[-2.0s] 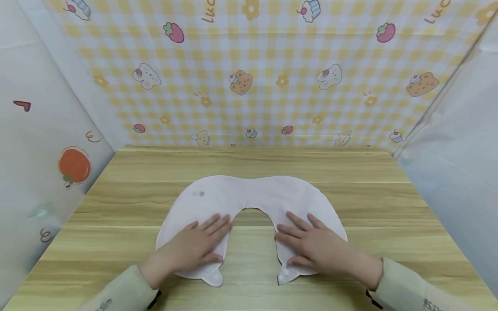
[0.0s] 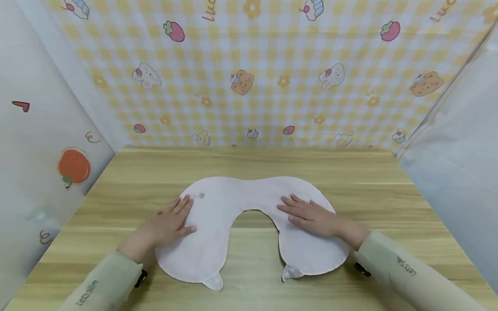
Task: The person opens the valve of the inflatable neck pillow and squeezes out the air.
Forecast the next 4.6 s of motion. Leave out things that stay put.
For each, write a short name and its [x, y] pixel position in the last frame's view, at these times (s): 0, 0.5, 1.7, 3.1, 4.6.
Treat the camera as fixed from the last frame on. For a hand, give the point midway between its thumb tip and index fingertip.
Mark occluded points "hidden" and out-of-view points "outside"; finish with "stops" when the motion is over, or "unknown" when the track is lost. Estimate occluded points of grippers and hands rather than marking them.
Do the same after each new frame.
left hand: [190, 215] [168, 227] [211, 258] [177, 240] [199, 208]
right hand: [281, 213] [315, 214] [317, 229] [345, 252] [301, 242]

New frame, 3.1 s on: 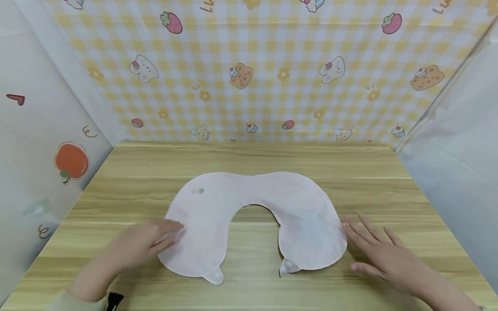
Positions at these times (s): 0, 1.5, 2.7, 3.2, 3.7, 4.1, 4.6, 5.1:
pale pink U-shaped inflatable neck pillow: [252, 191] [252, 192] [254, 186] [255, 181] [257, 175] [257, 171] [259, 168] [260, 164]
left hand: [177, 235] [198, 203] [202, 196] [205, 191] [208, 185] [209, 181] [211, 177] [214, 172]
right hand: [344, 246] [300, 237] [300, 226] [301, 220] [302, 213] [302, 206] [303, 200] [303, 195]

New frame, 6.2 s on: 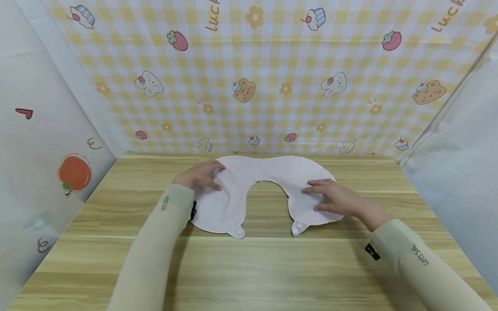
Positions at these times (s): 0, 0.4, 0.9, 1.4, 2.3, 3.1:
left hand: [219, 179] [218, 179] [222, 194] [217, 212] [209, 203] [210, 217]
right hand: [307, 202] [306, 204] [293, 206] [291, 203] [307, 185] [324, 195]

